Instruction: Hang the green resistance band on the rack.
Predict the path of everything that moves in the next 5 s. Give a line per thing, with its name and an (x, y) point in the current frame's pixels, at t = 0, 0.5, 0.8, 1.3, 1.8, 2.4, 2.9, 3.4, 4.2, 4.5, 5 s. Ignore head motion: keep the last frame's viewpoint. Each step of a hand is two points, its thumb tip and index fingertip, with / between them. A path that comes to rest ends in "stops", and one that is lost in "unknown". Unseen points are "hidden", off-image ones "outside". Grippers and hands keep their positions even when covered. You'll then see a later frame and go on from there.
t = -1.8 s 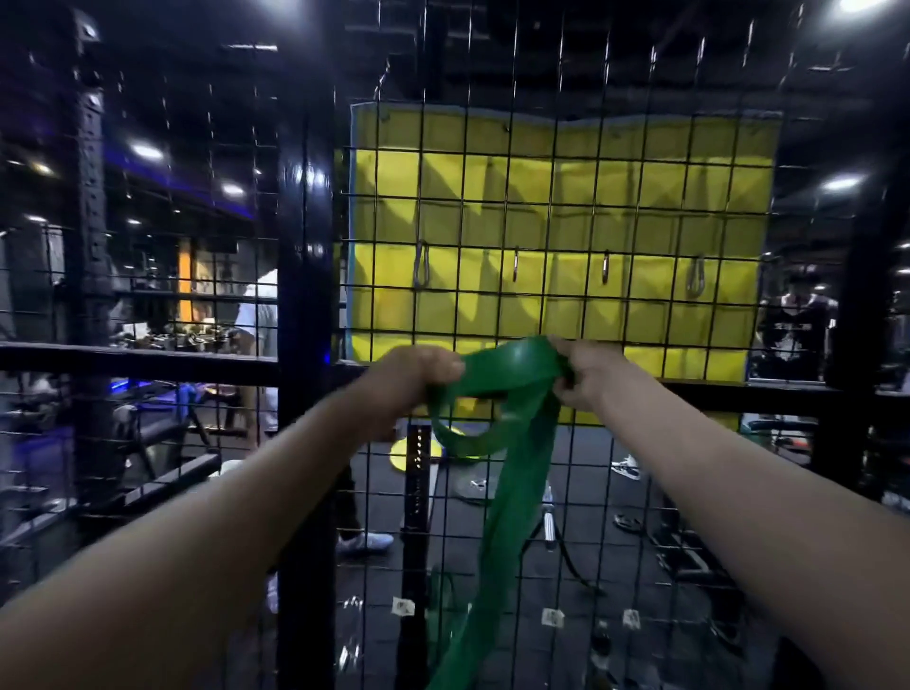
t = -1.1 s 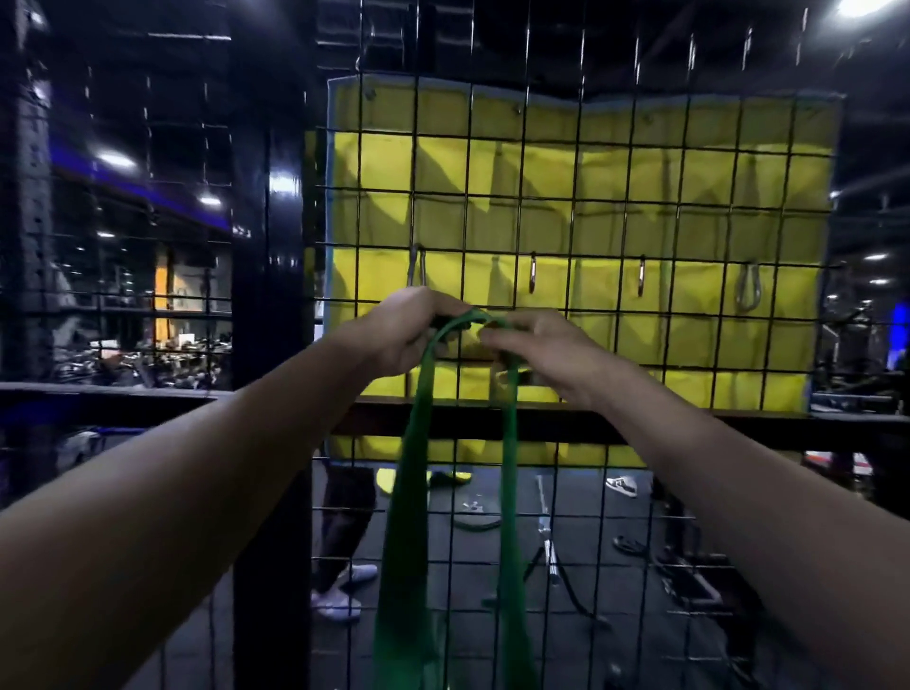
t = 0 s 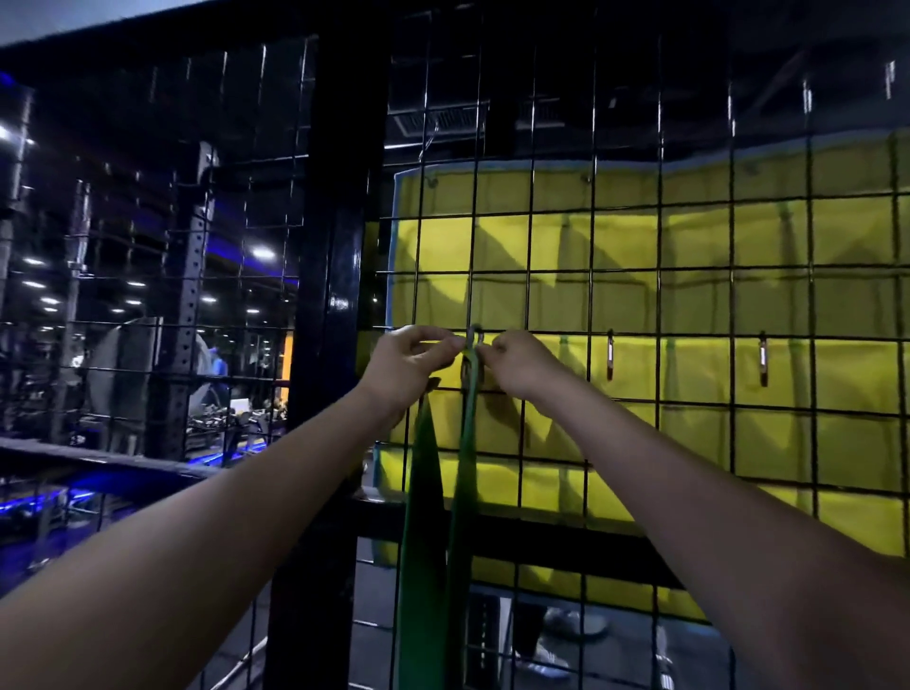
green resistance band: (425, 512) (416, 491) (470, 489) (476, 453) (468, 459) (470, 469) (474, 465) (470, 474) (470, 473) (467, 476) (487, 477)
left hand: (460, 339)/(461, 339) (463, 338)/(458, 341) (466, 338)/(461, 340) (466, 325)/(454, 344) (460, 336)/(453, 357) (459, 355)/(464, 370) (454, 359)/(451, 343) (456, 366)/(466, 358) (452, 381)/(451, 390) (455, 343)/(465, 367) (472, 361)/(474, 378)
right hand: (474, 340)/(481, 361) (448, 346)/(476, 352) (465, 338)/(480, 341) (471, 337)/(480, 346) (461, 337)/(478, 356) (464, 341)/(488, 355) (461, 337)/(482, 349) (463, 341)/(483, 353) (463, 341)/(486, 348) (460, 341)/(487, 349) (468, 342)/(493, 353)

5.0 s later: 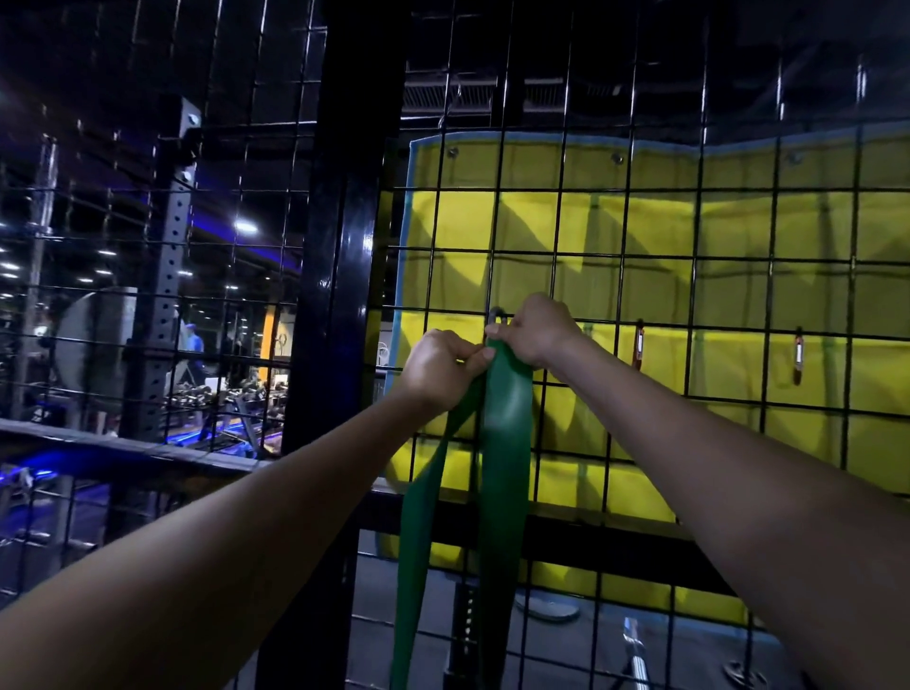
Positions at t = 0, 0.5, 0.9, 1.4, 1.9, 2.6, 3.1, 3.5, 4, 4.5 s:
green resistance band: (505, 469) (507, 475) (504, 482) (527, 468) (534, 462) (547, 463) (554, 452) (559, 459) (560, 478) (570, 566)
silver carabiner: (496, 322) (496, 323) (498, 326) (500, 344) (498, 344) stops
left hand: (492, 346)/(493, 364) (495, 347)/(476, 354) (498, 349)/(483, 352) (489, 336)/(493, 343) (493, 341)/(497, 339) (489, 351)/(505, 346) (486, 350)/(505, 347) (482, 353)/(505, 350) (485, 347)/(494, 340) (492, 411)/(501, 350)
right hand: (485, 326)/(513, 338) (487, 326)/(515, 349) (487, 321)/(501, 357) (498, 328)/(488, 353) (499, 338)/(486, 346) (499, 353)/(483, 347) (496, 352)/(490, 369) (509, 358)/(502, 373) (499, 352)/(496, 362) (505, 423)/(499, 348)

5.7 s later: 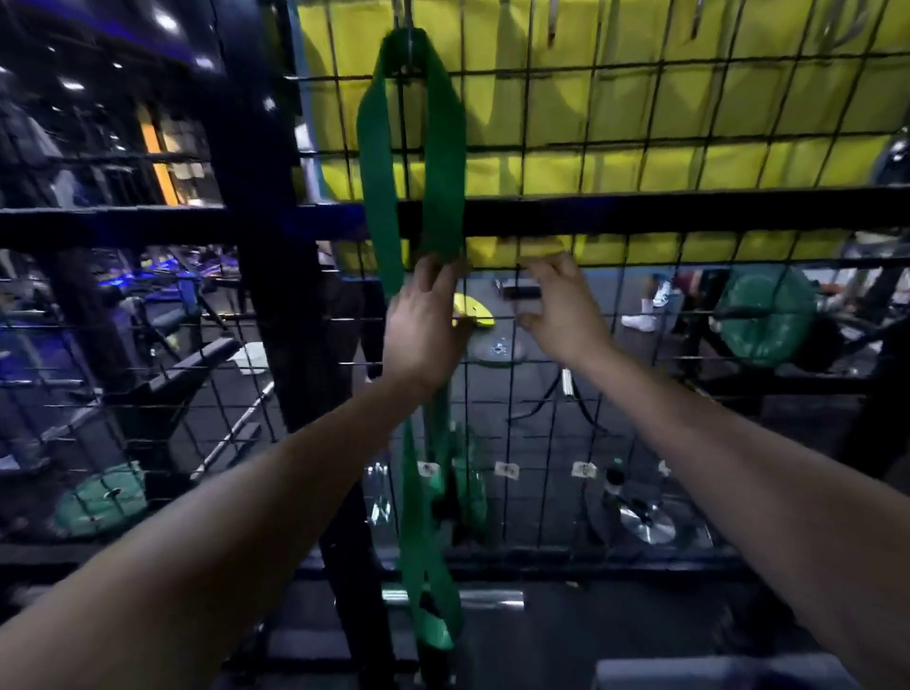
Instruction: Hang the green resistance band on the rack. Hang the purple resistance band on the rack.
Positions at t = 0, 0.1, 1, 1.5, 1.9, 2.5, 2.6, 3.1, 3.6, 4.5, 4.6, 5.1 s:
purple resistance band: hidden outside outside outside outside (903, 615) (905, 586) (665, 335) (567, 278) (524, 193) (553, 183) (538, 183)
small red carabiner: (552, 21) (552, 21) (552, 21) (552, 21) (552, 21) (552, 21) (552, 21) (552, 21) (552, 21) (547, 0) stops
left hand: (465, 317)/(463, 266) (513, 366)/(514, 321) outside outside outside (903, 464)/(863, 465) outside/(882, 408) (900, 90)/(884, 97) (621, 59)/(629, 39) outside outside outside
right hand: (518, 314)/(522, 257) (562, 358)/(560, 309) outside outside outside outside outside outside (702, 9)/(686, 52) outside/(556, 11) outside/(550, 10) outside/(542, 11)

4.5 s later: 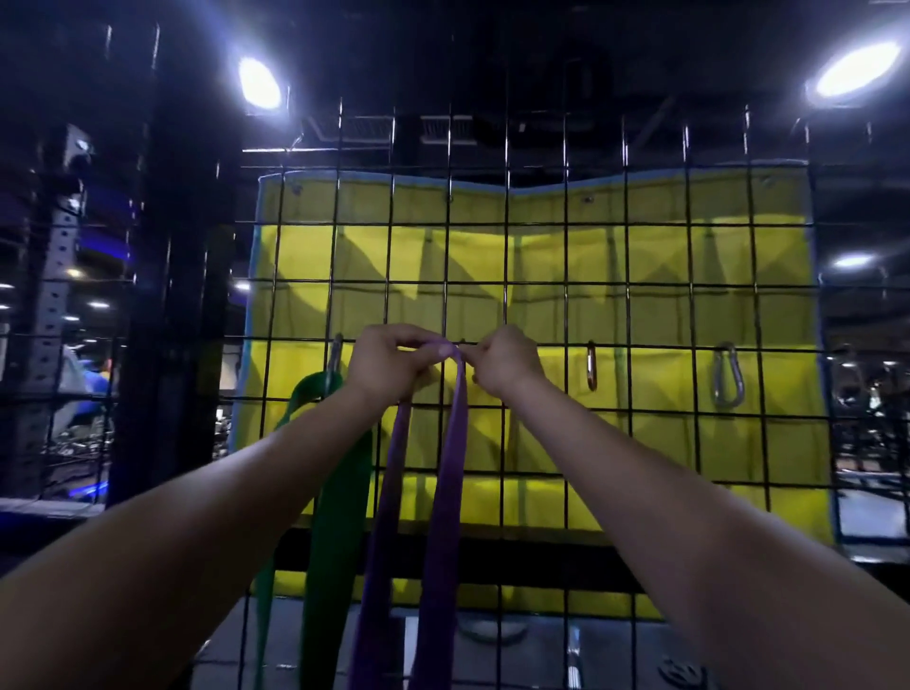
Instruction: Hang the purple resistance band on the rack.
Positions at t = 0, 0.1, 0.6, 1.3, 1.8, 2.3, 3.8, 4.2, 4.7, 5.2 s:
purple resistance band: (446, 512) (472, 509) (455, 510) (468, 507) (471, 499) (462, 507) (473, 539) (475, 537) (486, 543) (486, 563)
left hand: (452, 344)/(451, 339) (452, 347)/(450, 344) (456, 354)/(455, 350) (452, 348)/(453, 345) (448, 361)/(453, 367) (449, 358)/(453, 352) (451, 373)/(455, 366) (465, 380)/(474, 379) (455, 375)/(467, 373) (461, 374)/(468, 375)
right hand: (454, 345)/(473, 358) (452, 342)/(470, 355) (451, 348)/(460, 358) (450, 342)/(471, 347) (451, 344)/(463, 353) (450, 341)/(458, 354) (458, 360)/(458, 372) (470, 381)/(461, 366) (472, 379)/(469, 377) (474, 382)/(467, 377)

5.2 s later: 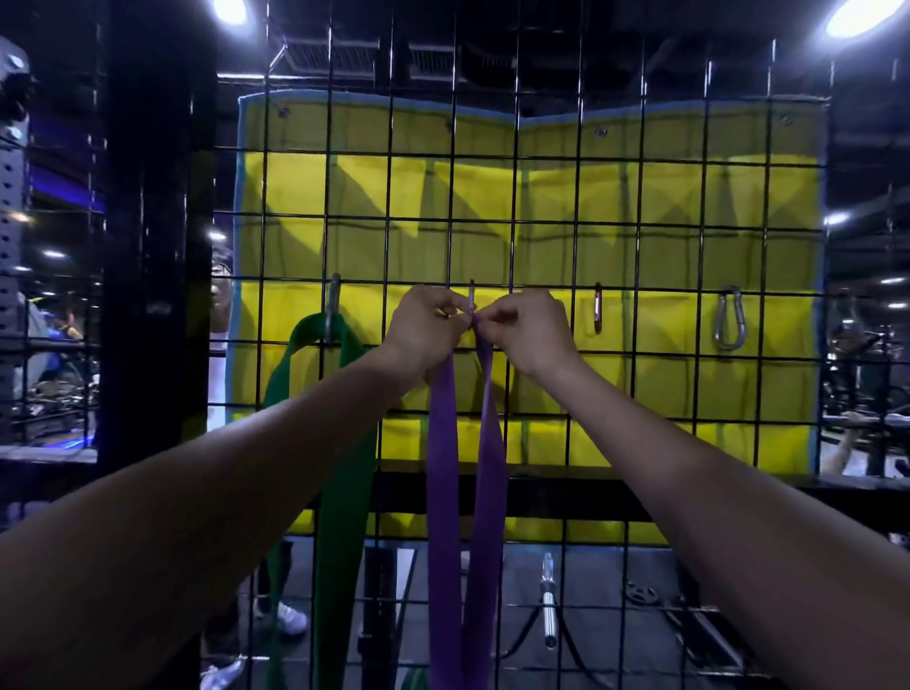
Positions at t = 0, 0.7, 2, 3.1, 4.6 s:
purple resistance band: (489, 498) (495, 550) (457, 663) outside outside
left hand: (466, 315)/(473, 316) (450, 433)/(455, 344) outside outside outside
right hand: (480, 324)/(472, 318) (479, 427)/(485, 335) outside outside outside

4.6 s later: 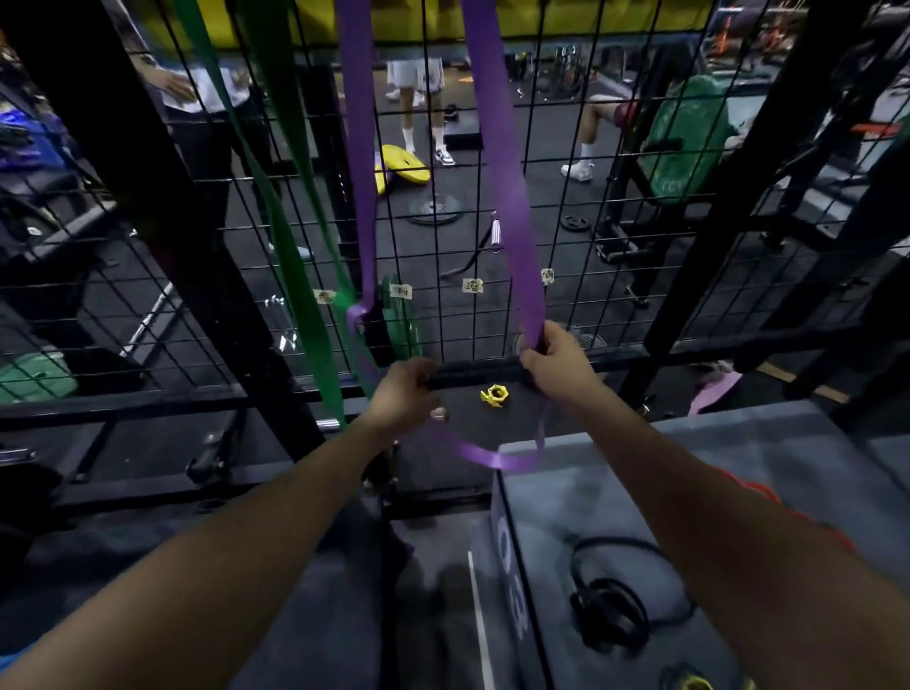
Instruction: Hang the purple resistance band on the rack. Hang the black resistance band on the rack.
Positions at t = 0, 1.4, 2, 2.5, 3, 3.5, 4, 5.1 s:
purple resistance band: (523, 277) (403, 405) stops
black resistance band: (614, 605) (614, 605) (631, 596) (628, 601) (665, 499) (691, 342) (668, 192) (547, 58)
left hand: (435, 400)/(439, 373) (618, 450)/(620, 445) (603, 621)/(616, 600) (615, 616)/(608, 601) (721, 484)/(703, 475) (785, 236)/(773, 245) (771, 2)/(771, 12) outside
right hand: (522, 355)/(517, 342) (669, 463)/(682, 458) (650, 620)/(661, 624) (650, 619)/(653, 615) (730, 483)/(756, 458) (823, 241)/(807, 239) (798, 89)/(810, 92) outside

